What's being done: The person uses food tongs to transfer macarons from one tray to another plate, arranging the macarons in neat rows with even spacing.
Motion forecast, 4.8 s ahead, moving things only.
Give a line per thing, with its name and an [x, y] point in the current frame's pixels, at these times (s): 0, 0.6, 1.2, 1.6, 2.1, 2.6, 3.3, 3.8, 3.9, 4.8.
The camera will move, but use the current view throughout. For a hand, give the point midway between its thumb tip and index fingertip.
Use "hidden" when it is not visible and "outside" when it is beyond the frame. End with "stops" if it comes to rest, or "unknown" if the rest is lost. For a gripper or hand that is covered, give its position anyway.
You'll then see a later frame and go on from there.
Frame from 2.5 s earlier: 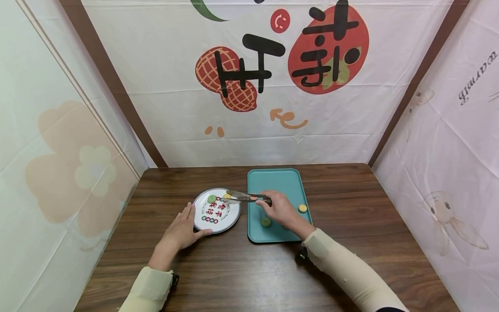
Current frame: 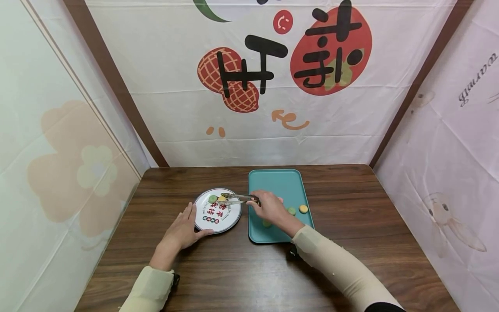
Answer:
metal food tongs: [239, 198] [238, 199] [238, 199] [238, 199] [246, 196] [257, 193] [266, 193] [272, 195] stops
right hand: [238, 200] [238, 201] [238, 200] [238, 199] [246, 197] [256, 194] [266, 196] [272, 198] stops

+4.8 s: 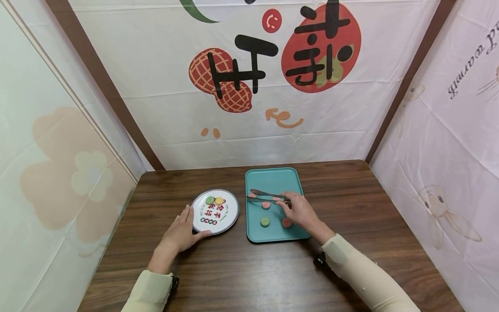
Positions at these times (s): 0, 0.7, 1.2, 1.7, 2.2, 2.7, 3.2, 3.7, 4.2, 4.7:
metal food tongs: [269, 198] [269, 198] [269, 198] [270, 198] [270, 197] [268, 197] [266, 196] [263, 197] [258, 197] [254, 198]
pink macaron: [252, 196] [252, 196] [252, 195] [253, 195] [252, 195] [251, 194] [248, 193] [244, 195] [239, 196] [236, 197]
right hand: [268, 199] [268, 200] [268, 200] [269, 199] [269, 198] [268, 198] [266, 198] [263, 198] [258, 198] [254, 199]

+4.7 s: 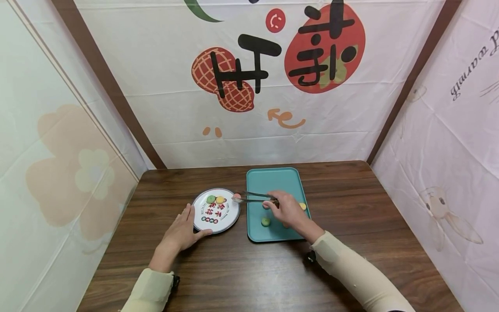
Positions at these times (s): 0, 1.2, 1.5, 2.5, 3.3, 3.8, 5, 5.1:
right hand: [255, 199] [248, 201] [247, 200] [245, 201] [245, 201] [245, 200] [261, 201] [262, 201]

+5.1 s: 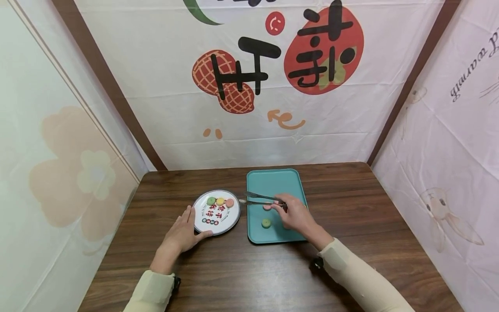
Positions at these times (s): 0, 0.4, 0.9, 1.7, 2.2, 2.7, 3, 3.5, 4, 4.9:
metal food tongs: [263, 199] [271, 201] [280, 203] [284, 206] [284, 206] [284, 206] [284, 206] [283, 206] [280, 205] [272, 204]
pink macaron: [267, 207] [267, 207] [267, 207] [267, 204] [267, 204] [267, 204] [267, 204] [266, 203] [262, 202] [254, 202]
right hand: [263, 202] [270, 204] [280, 206] [285, 209] [285, 210] [285, 210] [284, 210] [283, 209] [281, 208] [272, 207]

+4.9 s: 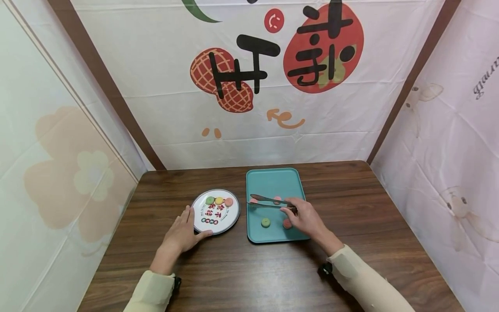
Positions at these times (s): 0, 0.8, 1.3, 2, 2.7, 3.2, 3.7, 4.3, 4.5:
metal food tongs: [271, 203] [261, 203] [253, 203] [244, 203] [237, 204] [232, 205] [227, 205] [223, 207] [223, 206]
pink macaron: [253, 201] [243, 201] [235, 201] [226, 201] [219, 203] [215, 204] [210, 206] stops
right hand: [271, 207] [261, 205] [253, 204] [244, 203] [237, 205] [231, 205] [228, 205] [223, 207] [222, 207]

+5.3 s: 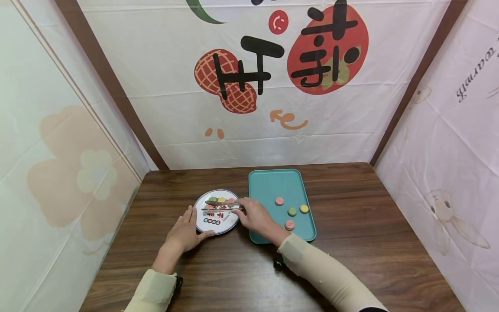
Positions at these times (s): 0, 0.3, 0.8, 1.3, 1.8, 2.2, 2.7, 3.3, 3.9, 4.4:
metal food tongs: [224, 207] [224, 206] [223, 206] [224, 205] [224, 205] [228, 204] [234, 204] [244, 201] [255, 198] [265, 197]
right hand: [223, 207] [223, 207] [222, 206] [222, 206] [223, 205] [228, 204] [234, 206] [243, 203] [255, 201] [265, 200]

